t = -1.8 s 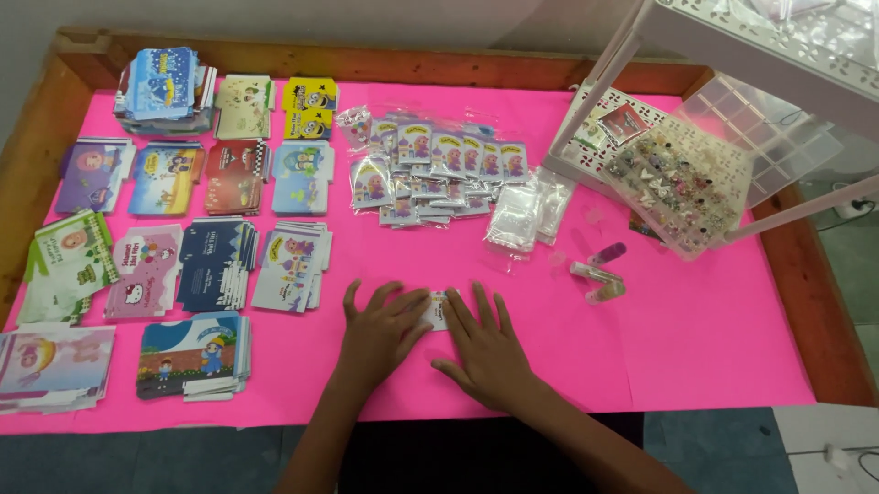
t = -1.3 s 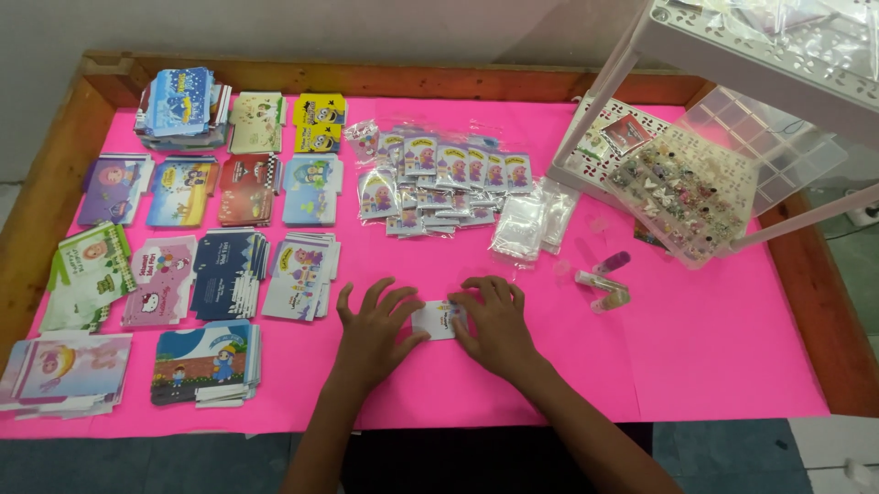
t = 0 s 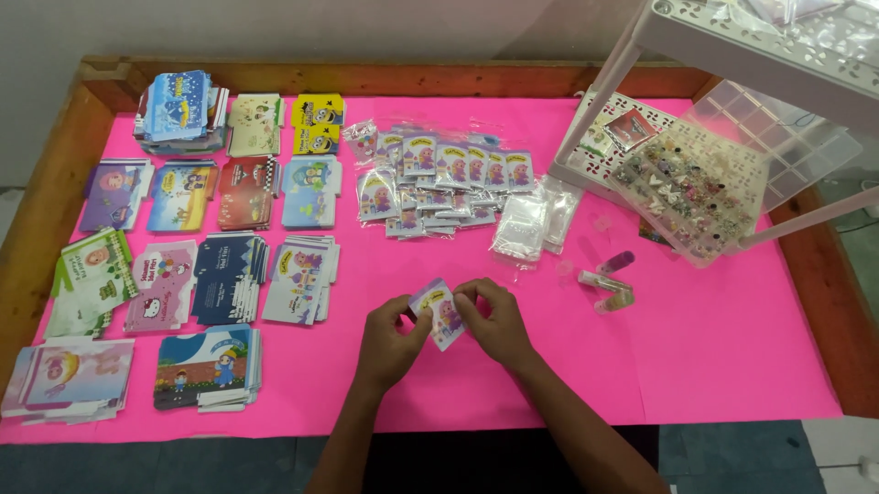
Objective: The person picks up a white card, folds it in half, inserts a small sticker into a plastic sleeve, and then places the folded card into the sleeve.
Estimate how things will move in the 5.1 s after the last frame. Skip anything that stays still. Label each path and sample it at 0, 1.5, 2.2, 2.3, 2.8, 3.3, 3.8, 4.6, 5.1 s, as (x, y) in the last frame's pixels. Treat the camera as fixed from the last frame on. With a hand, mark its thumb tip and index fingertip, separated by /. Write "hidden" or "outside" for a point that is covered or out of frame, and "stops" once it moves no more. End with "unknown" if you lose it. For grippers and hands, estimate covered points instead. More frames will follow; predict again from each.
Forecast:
folded purple cartoon card: (439, 313) (427, 305) (443, 333) (443, 330) (428, 310) (453, 294) (444, 324) (427, 275) (442, 278)
clear plastic sleeve: hidden (511, 273) (446, 310) (444, 308) (435, 301) (428, 285) (430, 291) (425, 326) (429, 332)
left hand: (432, 312)/(430, 321) (434, 308)/(431, 325) (445, 338)/(449, 325) (442, 336)/(443, 329) (436, 316)/(431, 315) (410, 302)/(426, 302) (402, 301)/(398, 290) (431, 315)/(430, 311) (429, 314)/(430, 308)
right hand: (456, 297)/(451, 299) (496, 283)/(502, 280) (468, 309)/(465, 312) (460, 302)/(457, 309) (444, 304)/(446, 291) (465, 294)/(465, 288) (455, 321)/(452, 314) (445, 274)/(440, 274) (456, 278)/(454, 281)

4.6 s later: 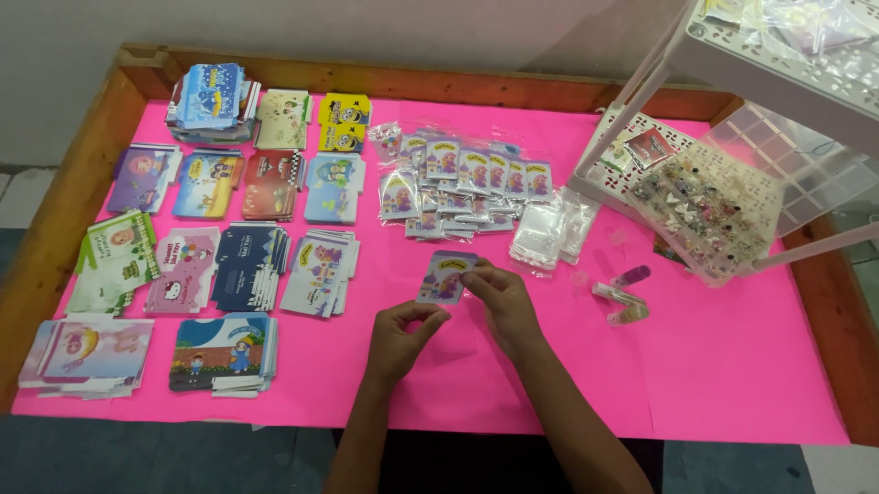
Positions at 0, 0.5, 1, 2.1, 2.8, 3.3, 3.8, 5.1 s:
folded purple cartoon card: (446, 277) (461, 281) (449, 298) (437, 343) (447, 275) (431, 163) stops
clear plastic sleeve: (442, 327) (447, 332) (446, 336) (437, 332) (447, 272) (431, 158) stops
left hand: (448, 316)/(446, 312) (446, 316)/(446, 310) (445, 312)/(447, 313) (440, 311)/(444, 311) (397, 293)/(408, 276) (416, 296)/(428, 292) (416, 296)/(430, 295) (337, 274)/(338, 278)
right hand: (463, 277)/(459, 277) (474, 282)/(472, 285) (468, 292)/(468, 271) (442, 321)/(445, 318) (467, 274)/(467, 265) (443, 148)/(453, 143) (443, 218)/(443, 205) (454, 311)/(450, 308)

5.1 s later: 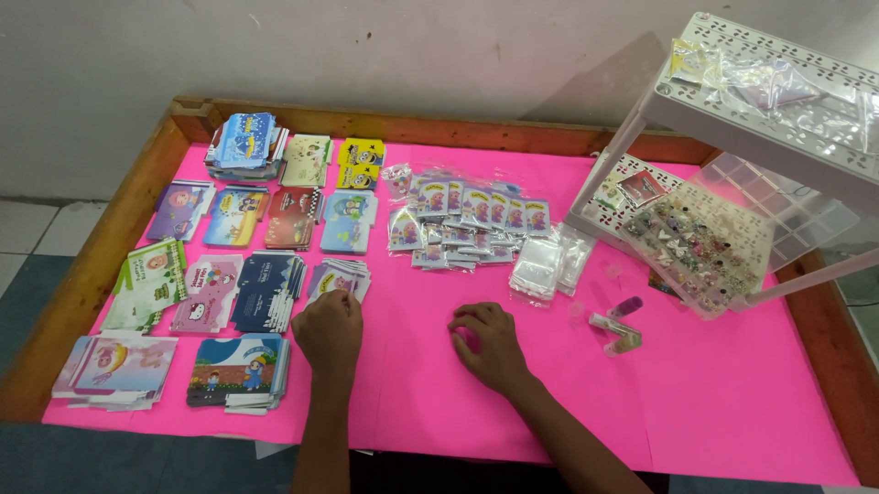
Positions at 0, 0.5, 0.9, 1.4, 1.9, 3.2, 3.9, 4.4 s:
white-backed cartoon card: (334, 285) (365, 270) (450, 295) (449, 318) (437, 308) (445, 309) stops
left hand: (347, 298)/(347, 302) (369, 293)/(373, 295) (450, 322)/(453, 322) (428, 315)/(417, 302) (420, 316)/(404, 301) (441, 338)/(439, 326) (441, 338)/(439, 325) (427, 341)/(438, 330)
right hand: (455, 336)/(451, 333) (458, 333)/(451, 326) (468, 322)/(474, 301) (475, 320)/(471, 316) (455, 343)/(453, 341) (459, 339)/(460, 329) (459, 340)/(461, 328) (466, 341)/(465, 331)

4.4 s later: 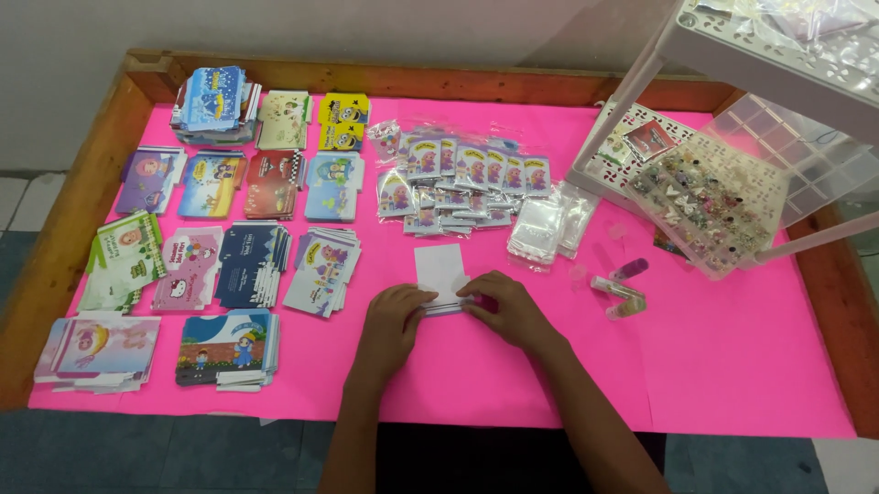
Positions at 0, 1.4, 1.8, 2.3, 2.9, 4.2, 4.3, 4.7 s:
white-backed cartoon card: (441, 279) (439, 272) (460, 277) stops
left hand: (422, 310)/(434, 298) (447, 314)/(447, 298) (446, 307)/(444, 305) (456, 316)/(450, 308) (444, 306)/(434, 306) (440, 297)/(439, 295) (446, 298)/(440, 296) (461, 299)/(440, 295)
right hand: (464, 309)/(462, 298) (480, 301)/(460, 290) (479, 304)/(459, 291) (464, 303)/(465, 297) (461, 306)/(463, 302) (469, 299)/(465, 292) stops

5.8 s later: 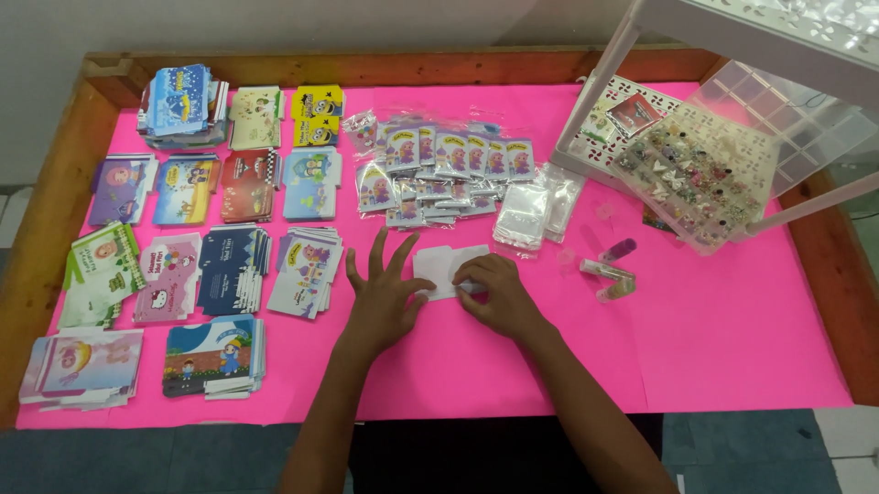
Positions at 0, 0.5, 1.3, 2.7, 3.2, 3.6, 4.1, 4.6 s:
right hand: (458, 293)/(456, 287) (453, 294)/(455, 285) (433, 300)/(451, 283) (459, 291)/(453, 283) (467, 290)/(456, 281) (466, 290)/(456, 280) (478, 272)/(491, 257) (474, 280)/(473, 252)

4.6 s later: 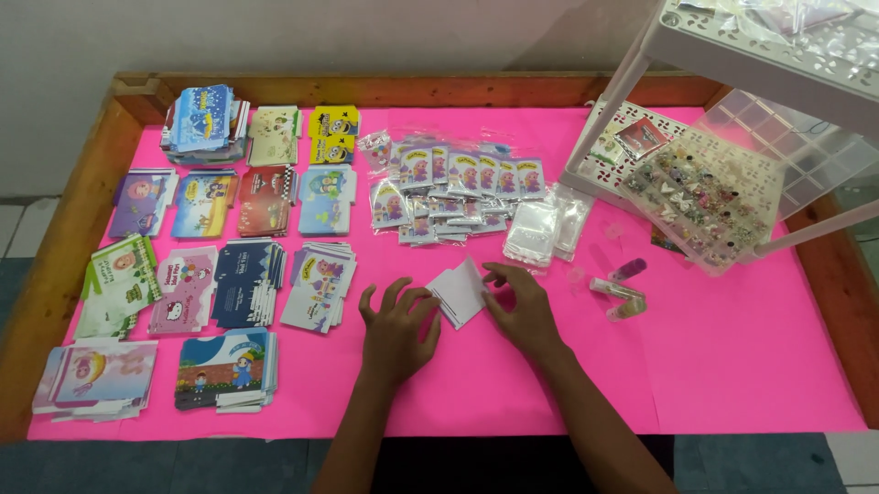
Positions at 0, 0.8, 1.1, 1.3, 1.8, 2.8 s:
left hand: (435, 316)/(436, 305) (433, 319)/(440, 309) (433, 318)/(441, 309) (432, 317)/(438, 309) (447, 316)/(444, 309) (460, 313)/(441, 308)
right hand: (484, 296)/(484, 269) (459, 325)/(454, 315) (460, 325)/(454, 318) (461, 326)/(456, 319) (462, 325)/(454, 317) (477, 300)/(476, 293)

